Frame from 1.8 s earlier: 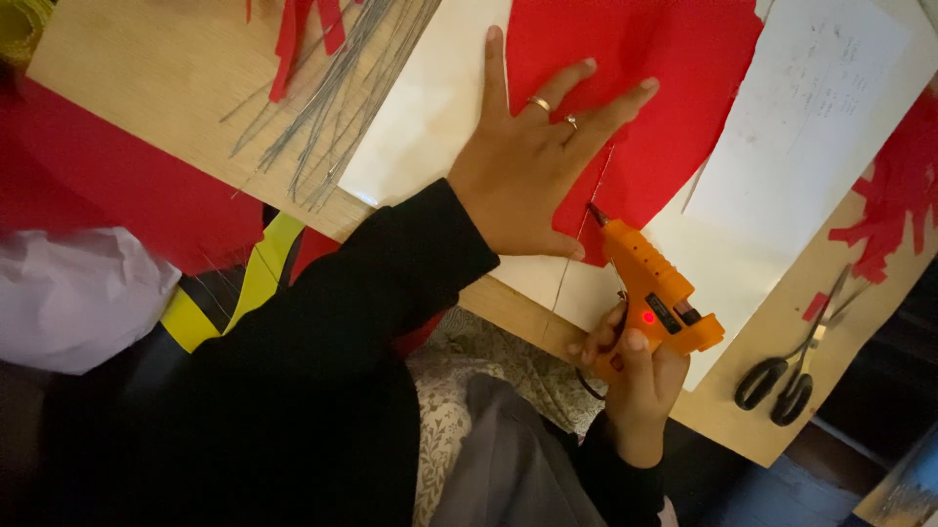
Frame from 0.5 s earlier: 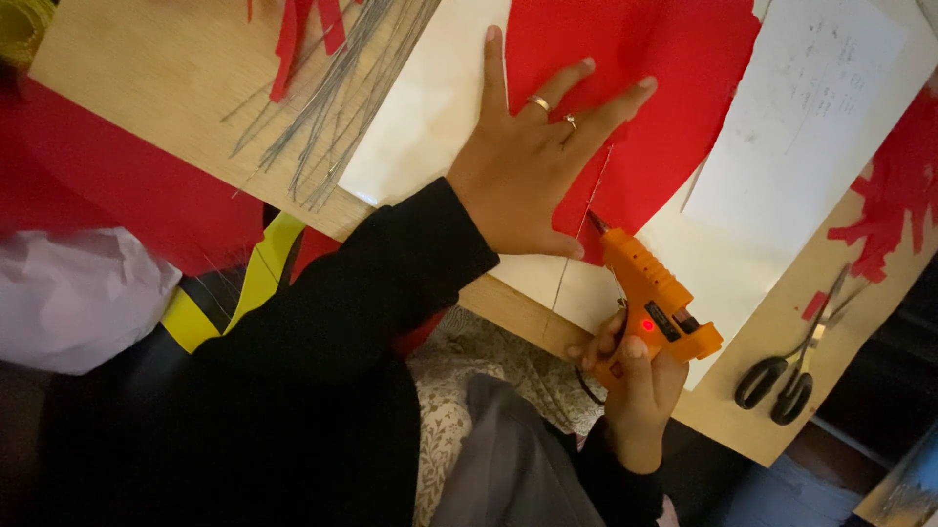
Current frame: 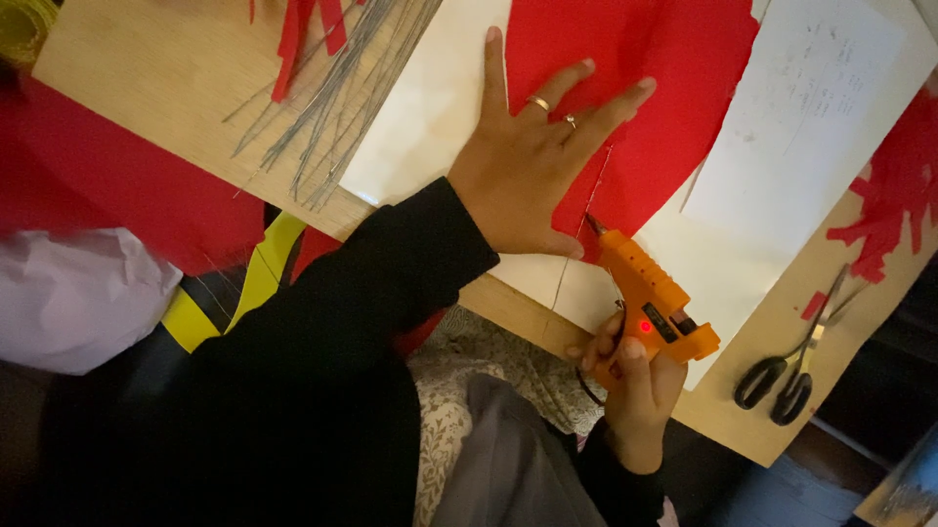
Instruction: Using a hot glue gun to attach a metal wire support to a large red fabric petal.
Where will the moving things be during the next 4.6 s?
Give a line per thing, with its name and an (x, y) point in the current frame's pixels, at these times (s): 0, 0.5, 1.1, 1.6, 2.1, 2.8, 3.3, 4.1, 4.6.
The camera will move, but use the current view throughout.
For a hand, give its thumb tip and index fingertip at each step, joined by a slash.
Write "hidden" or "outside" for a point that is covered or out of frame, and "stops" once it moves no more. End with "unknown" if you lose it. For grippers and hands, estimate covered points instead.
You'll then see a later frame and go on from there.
orange hot glue gun: (646, 307) (683, 305) (791, 211) stops
narrow red fabric strip: hidden hidden hidden (629, 149) (623, 195) (590, 221) (586, 226) (581, 239) (581, 239)
left hand: (600, 273)/(646, 85) (593, 267)/(648, 85) (600, 270)/(654, 80) (597, 265)/(649, 78) (603, 262)/(649, 81) (602, 260)/(650, 78) (601, 221)/(650, 80) (595, 252)/(649, 80) (596, 256)/(650, 84)
right hand: (629, 344)/(616, 323) (686, 349)/(653, 292) (816, 221)/(826, 259) (616, 154)/(627, 151) (632, 218)/(640, 197) (581, 243)/(589, 238) (581, 265)/(580, 233) (614, 185)/(612, 161) (623, 177)/(610, 153)

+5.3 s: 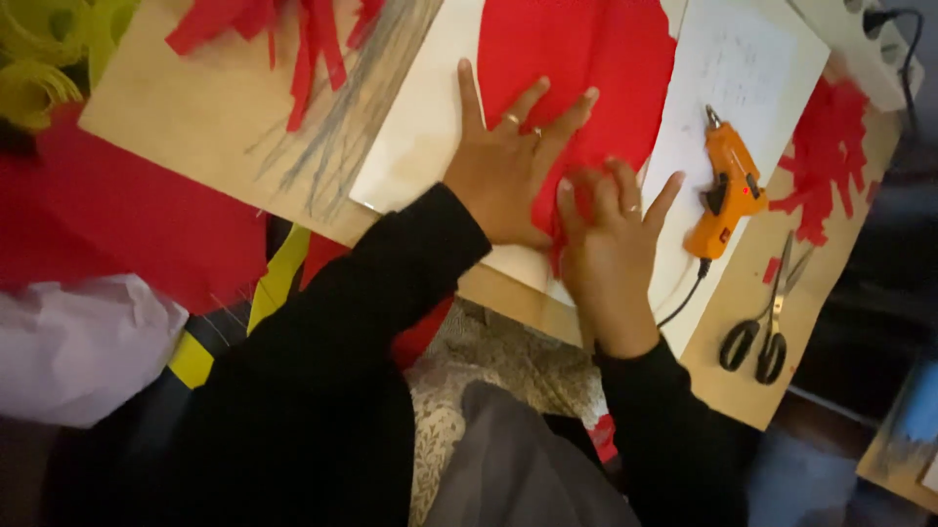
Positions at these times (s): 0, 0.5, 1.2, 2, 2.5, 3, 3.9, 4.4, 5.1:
narrow red fabric strip: (558, 227) (558, 216) (556, 238) (560, 236) (590, 194) (574, 188) (573, 186) (571, 172) (573, 168)
left hand: (577, 237)/(592, 91) (550, 254)/(576, 145) (544, 265)/(576, 183) (549, 235)/(570, 202) (577, 205)/(565, 193) (562, 185)/(574, 184) (559, 258)/(562, 202) (549, 271)/(565, 193) (547, 271)/(570, 191)
right hand: (566, 223)/(564, 191) (570, 268)/(554, 231) (553, 297)/(549, 263) (567, 260)/(561, 254) (606, 187)/(615, 179) (533, 335)/(549, 304) (533, 326)/(534, 324) (525, 336)/(524, 333) (709, 215)/(717, 241)

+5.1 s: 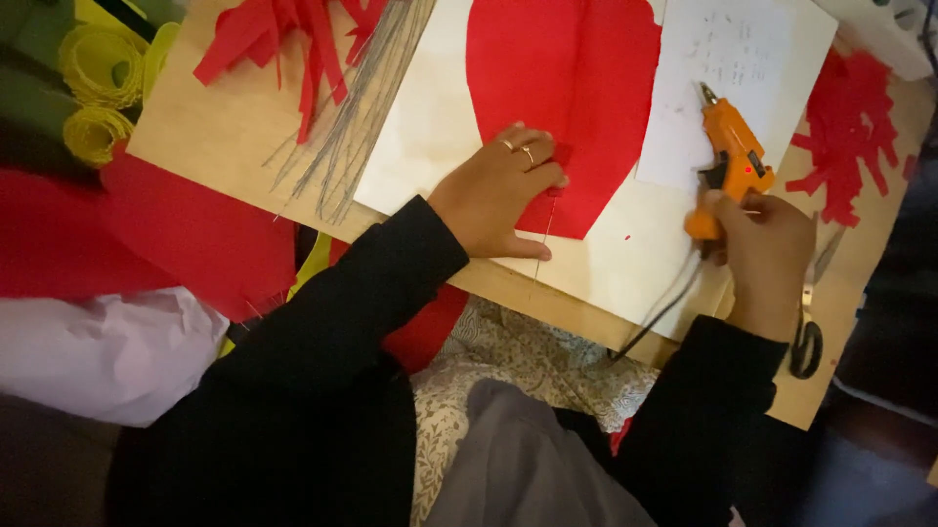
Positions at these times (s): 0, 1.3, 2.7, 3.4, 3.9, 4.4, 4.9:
orange hot glue gun: (733, 158) (626, 275) (610, 272) stops
right hand: (710, 196)/(722, 222) (621, 307)/(598, 292) (606, 310)/(614, 279) (602, 309)/(600, 291) (603, 310)/(595, 299) stops

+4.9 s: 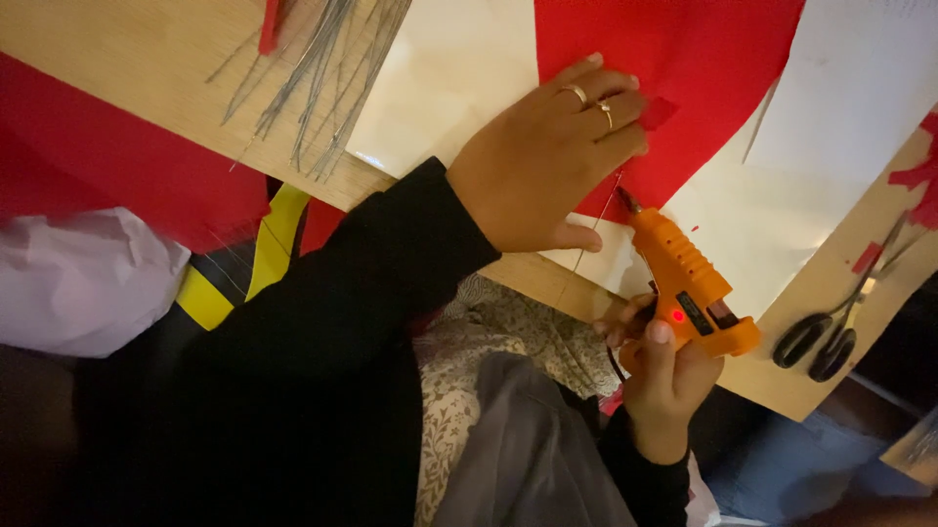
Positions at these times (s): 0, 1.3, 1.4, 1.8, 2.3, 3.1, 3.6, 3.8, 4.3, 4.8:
orange hot glue gun: (680, 290) (674, 299) (673, 300) (674, 300) (677, 303) (671, 302) stops
right hand: (658, 320)/(643, 300) (654, 329)/(663, 299) (653, 330)/(650, 313) (655, 331)/(665, 307) (657, 335)/(649, 321) (651, 332)/(653, 312) (645, 337)/(654, 312) (646, 337)/(647, 317) (647, 338)/(645, 321) (648, 340)/(640, 329)

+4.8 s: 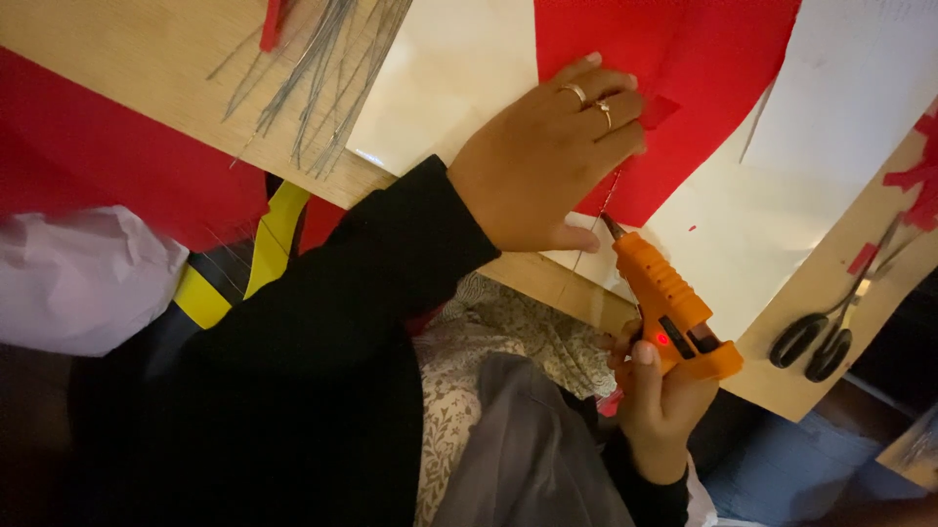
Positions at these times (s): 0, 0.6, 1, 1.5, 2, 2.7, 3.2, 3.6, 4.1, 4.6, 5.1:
orange hot glue gun: (665, 310) (800, 302) (861, 140) (854, 147) stops
narrow red fabric strip: (660, 111) (657, 110) (656, 92) (666, 116) (631, 196) (606, 201) (599, 215) stops
left hand: (600, 246)/(641, 142) (589, 243)/(639, 145) (590, 247)/(685, 116) (596, 252)/(697, 74) (599, 250)/(644, 139) (592, 214)/(643, 143) (619, 225)/(647, 138) (607, 227)/(647, 137) (602, 249)/(641, 144) (624, 243)/(642, 136) (590, 267)/(641, 141)
right hand: (646, 341)/(639, 331) (798, 343)/(767, 284) (872, 164)/(842, 243) (643, 117)/(668, 74) (646, 234)/(651, 239) (591, 255)/(594, 255) (672, 266)/(647, 211) (656, 245)/(635, 190) (629, 189)/(625, 187) (610, 241)/(610, 208) (622, 229)/(615, 188)

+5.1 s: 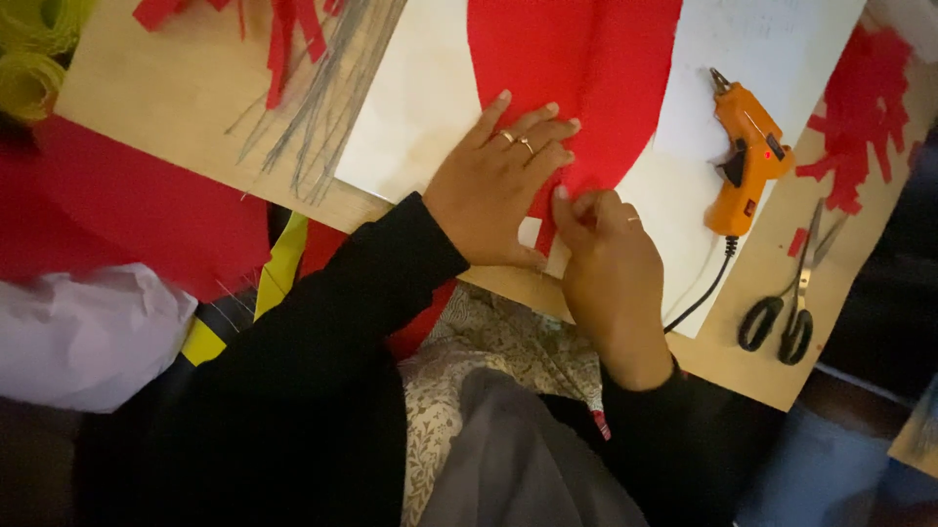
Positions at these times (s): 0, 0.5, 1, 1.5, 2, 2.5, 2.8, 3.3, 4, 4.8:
black-handled scissors: (793, 291) (793, 291) (796, 293) (831, 347) (734, 335) (622, 260) (612, 252) (614, 251) (742, 268) (810, 318)
left hand: (548, 266)/(569, 156) (532, 280)/(570, 155) (542, 295)/(557, 220) (571, 237)/(559, 233) (566, 227)/(559, 223) (569, 231)/(569, 227) (570, 225)/(568, 221) (572, 223)/(566, 220) (522, 170)/(531, 166) (615, 333)/(621, 309)
right hand: (567, 229)/(557, 197) (597, 281)/(579, 251) (782, 333)/(809, 314) (817, 369)/(809, 355) (714, 382)/(746, 327) (642, 301)/(642, 252) (643, 291)/(627, 242) (642, 279)/(623, 240) (684, 337)/(691, 257) (792, 319)/(764, 304)

